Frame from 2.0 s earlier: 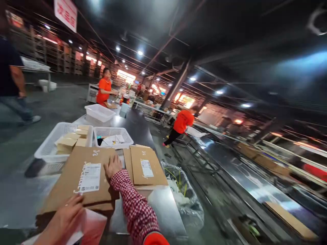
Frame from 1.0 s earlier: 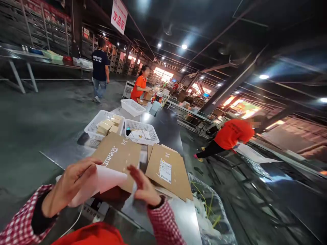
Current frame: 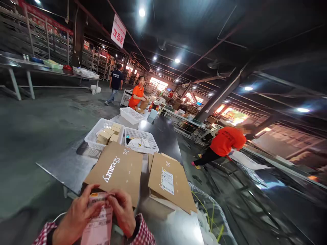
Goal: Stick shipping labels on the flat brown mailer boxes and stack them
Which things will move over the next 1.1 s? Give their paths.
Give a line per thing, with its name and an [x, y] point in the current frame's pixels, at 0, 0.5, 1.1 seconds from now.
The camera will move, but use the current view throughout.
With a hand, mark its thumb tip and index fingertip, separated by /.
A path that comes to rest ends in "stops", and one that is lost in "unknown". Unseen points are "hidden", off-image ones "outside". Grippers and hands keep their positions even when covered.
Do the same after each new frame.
white shipping label: [99, 208] [122, 168] [115, 170]
strip of label backing paper: [97, 228] [105, 212] [100, 212]
left hand: [103, 197]/[101, 187] [97, 204]/[98, 206] [97, 197]/[96, 202]
right hand: [106, 198]/[103, 200] [123, 163]/[127, 159] [114, 167]/[117, 159]

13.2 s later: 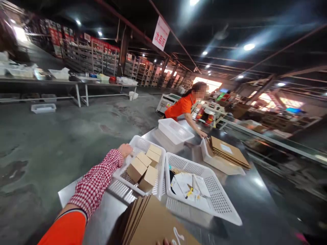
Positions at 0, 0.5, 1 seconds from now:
left hand: [133, 152]/[131, 151] [105, 135]/[102, 123] unknown

